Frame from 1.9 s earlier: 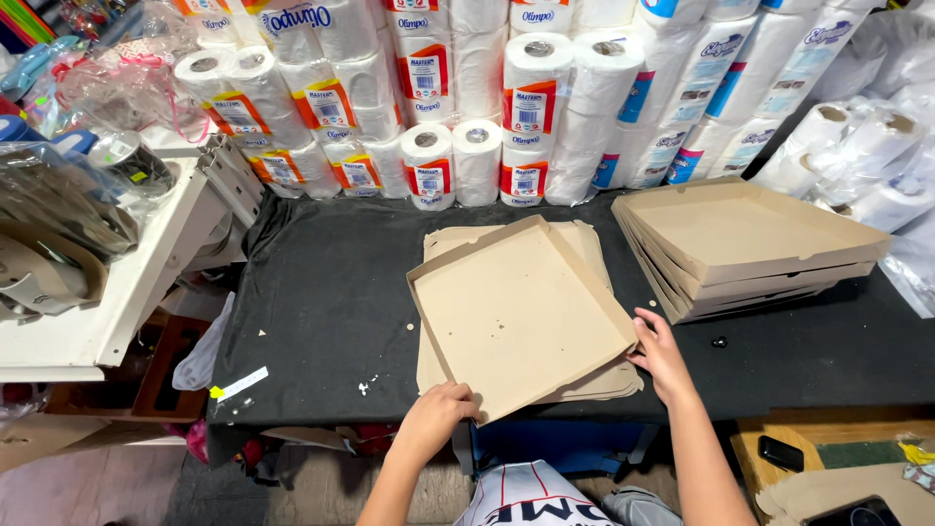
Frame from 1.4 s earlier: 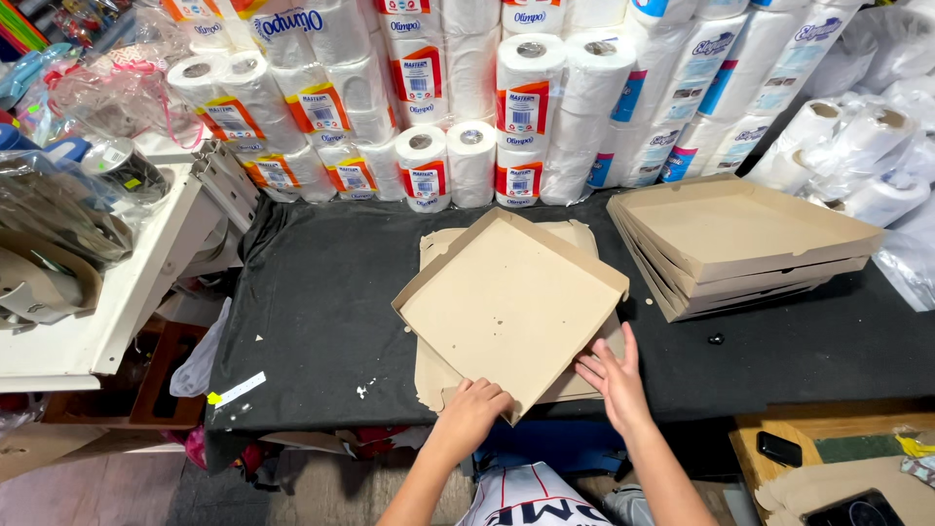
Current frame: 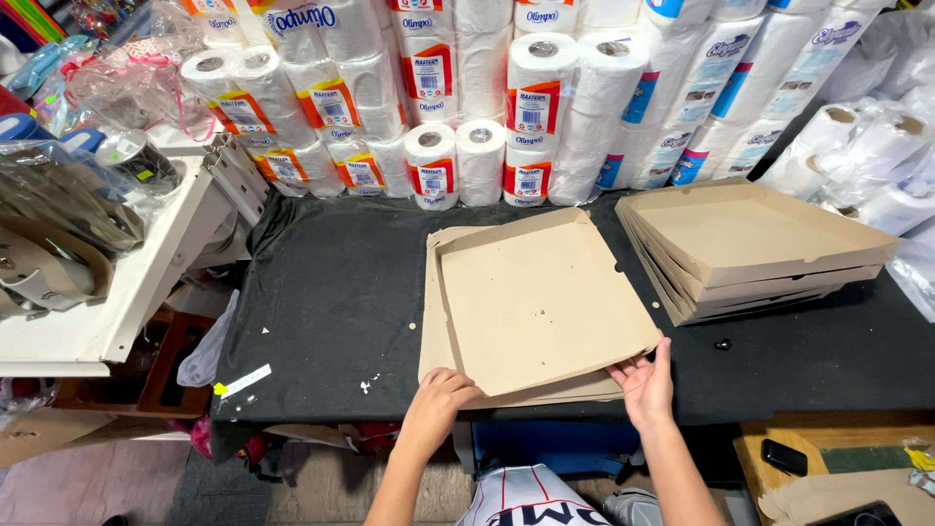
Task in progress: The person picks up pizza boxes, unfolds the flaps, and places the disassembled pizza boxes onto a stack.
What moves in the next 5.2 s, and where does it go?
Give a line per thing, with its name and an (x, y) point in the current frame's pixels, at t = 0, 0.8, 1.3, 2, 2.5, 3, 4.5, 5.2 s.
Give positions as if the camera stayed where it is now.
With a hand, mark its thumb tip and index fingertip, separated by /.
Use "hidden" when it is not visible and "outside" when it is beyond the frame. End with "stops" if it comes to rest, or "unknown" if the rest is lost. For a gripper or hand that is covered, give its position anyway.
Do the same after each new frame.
brown cardboard pizza box with dark spots: (542, 304) (541, 306) (531, 311) (539, 322) (562, 324) stops
left hand: (469, 402)/(479, 395) (544, 415)/(547, 415) (538, 404)/(526, 395) (449, 403)/(458, 399) (496, 421)/(495, 425) (481, 410)/(500, 421) (497, 409)/(494, 413) (500, 410)/(497, 403)
right hand: (668, 341)/(652, 324) (575, 381)/(616, 347) (606, 371)/(611, 340) (622, 356)/(627, 332) (511, 438)/(509, 418) (522, 435)/(524, 436) (530, 430)/(528, 431) (526, 435)/(528, 440)

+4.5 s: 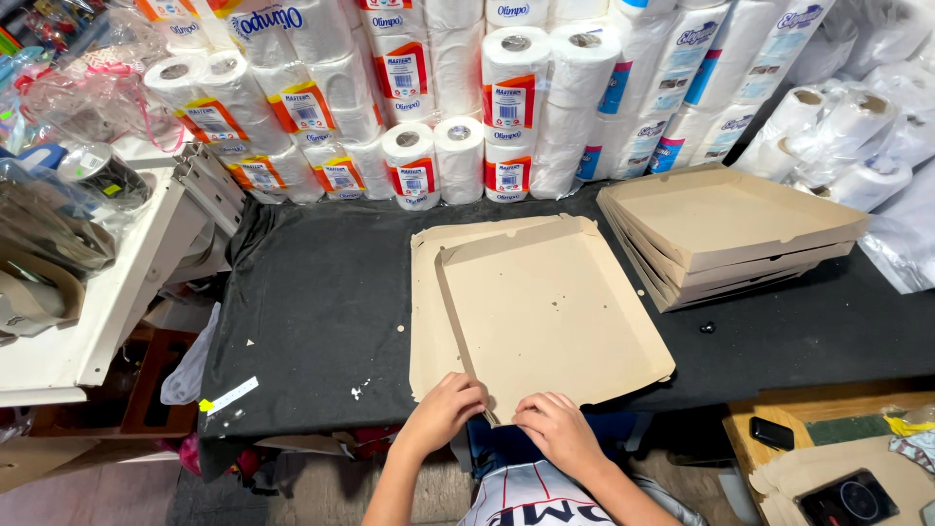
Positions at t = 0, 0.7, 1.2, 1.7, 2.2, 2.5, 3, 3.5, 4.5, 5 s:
brown cardboard pizza box with dark spots: (548, 313) (548, 316) (533, 320) (529, 347) (533, 328) (520, 302) (512, 260) (507, 304) stops
left hand: (485, 406)/(481, 410) (487, 407)/(483, 400) (433, 365)/(426, 345) (394, 376)/(341, 347) (421, 369)/(387, 328) (432, 368)/(426, 356) (423, 352)/(404, 369) (428, 357)/(411, 369) (433, 356)/(415, 341) (489, 364)/(485, 348)
right hand: (519, 424)/(517, 425) (514, 430)/(516, 434) (595, 405)/(593, 408) (695, 381)/(711, 381) (689, 304)/(693, 297) (616, 335)/(611, 320) (623, 321)/(614, 311) (600, 334)/(608, 341) (604, 349)/(617, 329) (605, 378)/(613, 362)

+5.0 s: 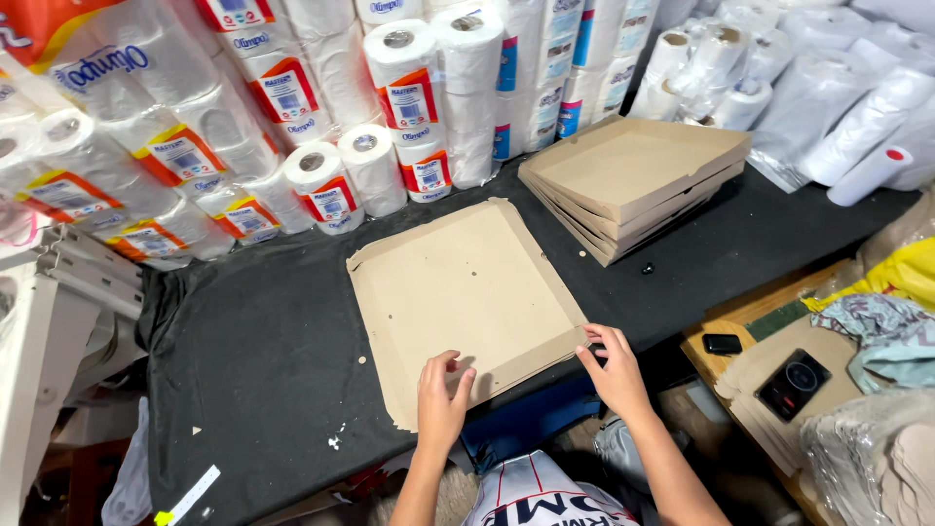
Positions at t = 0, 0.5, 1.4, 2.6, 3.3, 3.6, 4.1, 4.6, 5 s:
brown cardboard pizza box: (633, 162) (633, 162) (633, 162) (639, 202) (569, 278) (550, 291) (531, 303) (509, 333) (486, 322)
left hand: (470, 371)/(461, 355) (544, 352)/(536, 335) (631, 222)/(621, 192) (655, 335)/(645, 336) (623, 401)/(623, 397) (615, 412)/(615, 400) (542, 419)/(536, 401) (434, 453)/(442, 438) (465, 442)/(472, 437)
right hand: (581, 347)/(584, 329) (594, 359)/(600, 343) (632, 284)/(635, 268) (662, 339)/(665, 314) (633, 387)/(631, 357) (621, 388)/(621, 357) (620, 381)/(613, 356) (611, 344)/(597, 338) (620, 303)/(594, 297)

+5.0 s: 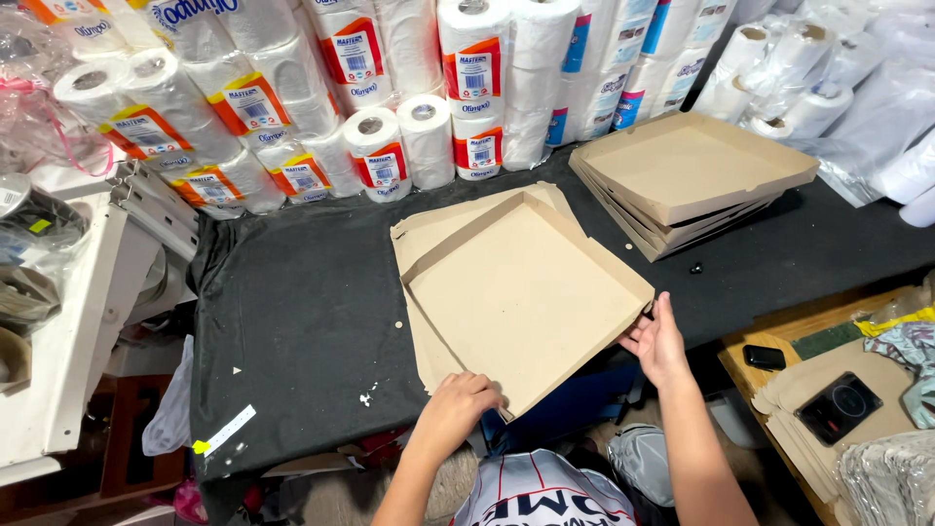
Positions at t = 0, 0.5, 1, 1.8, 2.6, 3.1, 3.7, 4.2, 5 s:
brown cardboard pizza box: (523, 301) (516, 279) (525, 288) (561, 275) (550, 276) (543, 283) (537, 277) (540, 261) (523, 280)
left hand: (495, 412)/(502, 408) (509, 382)/(512, 390) (515, 373)/(505, 367) (511, 395)/(514, 390) (559, 387)/(565, 391) (557, 391)/(541, 376) (485, 372)/(483, 373) (571, 381)/(578, 364) (557, 378)/(558, 383)
right hand: (666, 295)/(638, 288) (548, 349)/(565, 318) (604, 320)/(596, 300) (690, 280)/(641, 271) (600, 332)/(589, 316) (615, 323)/(601, 313) (660, 283)/(621, 285) (593, 323)/(585, 308) (599, 322)/(587, 309)

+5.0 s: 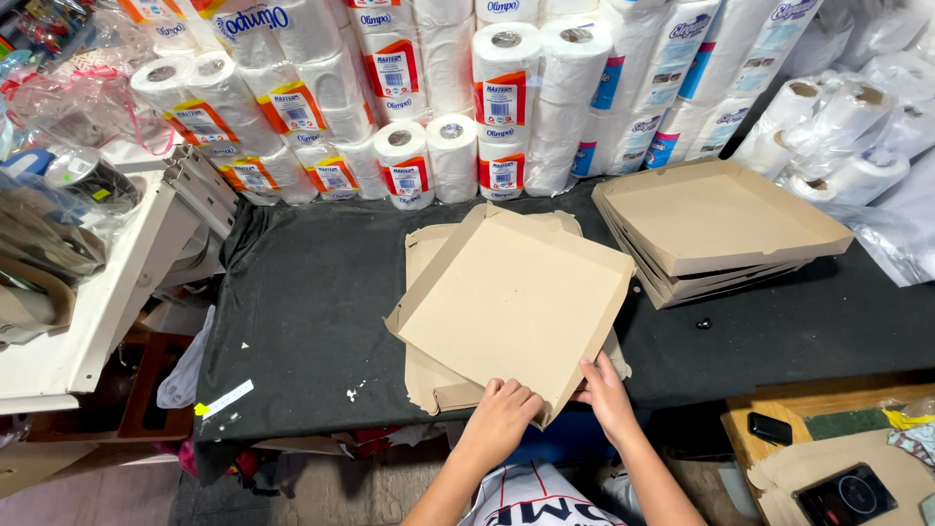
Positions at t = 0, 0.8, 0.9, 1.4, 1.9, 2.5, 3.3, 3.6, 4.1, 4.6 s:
brown cardboard pizza box: (514, 307) (526, 327) (531, 334) (545, 372) (521, 319) (495, 261) (504, 305) stops
left hand: (529, 408)/(529, 414) (429, 389)/(431, 382) (412, 390)/(416, 385) (389, 406)/(359, 427) (410, 352)/(373, 318) (410, 343)/(401, 349) (437, 357)/(415, 369) (428, 352)/(396, 338) (564, 329)/(570, 295) (647, 274)/(669, 245)
right hand: (584, 361)/(577, 345) (629, 351)/(619, 329) (639, 353)/(623, 331) (698, 350)/(649, 349) (607, 350)/(619, 344) (621, 322)/(615, 317) (599, 336)/(615, 338) (615, 336)/(623, 331) (666, 294)/(691, 272) (664, 271)/(689, 263)

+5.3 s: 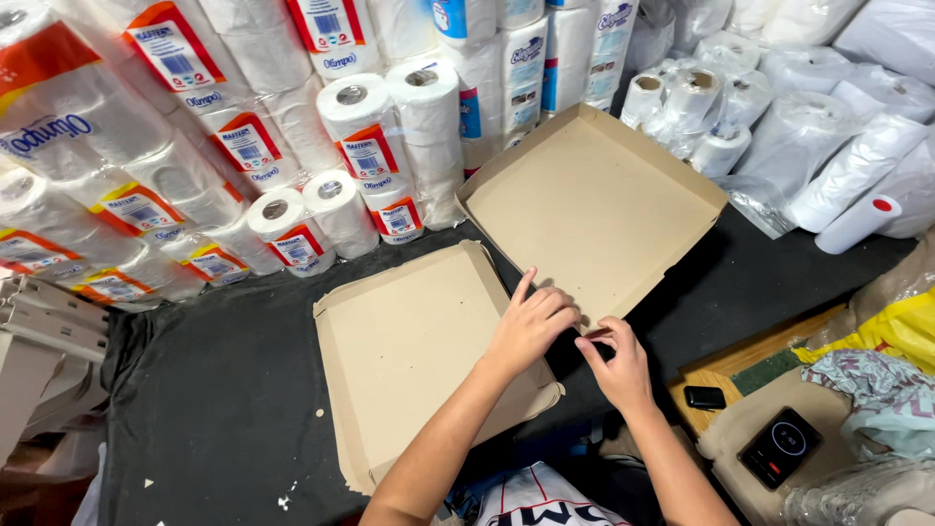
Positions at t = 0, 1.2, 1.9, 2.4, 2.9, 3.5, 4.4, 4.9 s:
brown cardboard pizza box: (592, 212) (402, 357) (403, 359) (423, 351) (423, 351) (417, 346) (424, 360) (424, 362)
left hand: (579, 319)/(570, 319) (487, 424)/(482, 426) (487, 422)/(484, 430) (427, 455)/(420, 449) (383, 490)/(404, 474) (458, 458)/(463, 455) (434, 458)/(426, 452) (373, 470)/(370, 473)
right hand: (575, 339)/(599, 320) (501, 431)/(492, 387) (507, 413)/(508, 370) (538, 381)/(529, 362) (554, 343)/(540, 334) (479, 418)/(505, 368) (520, 397)/(509, 358) (544, 358)/(537, 341)

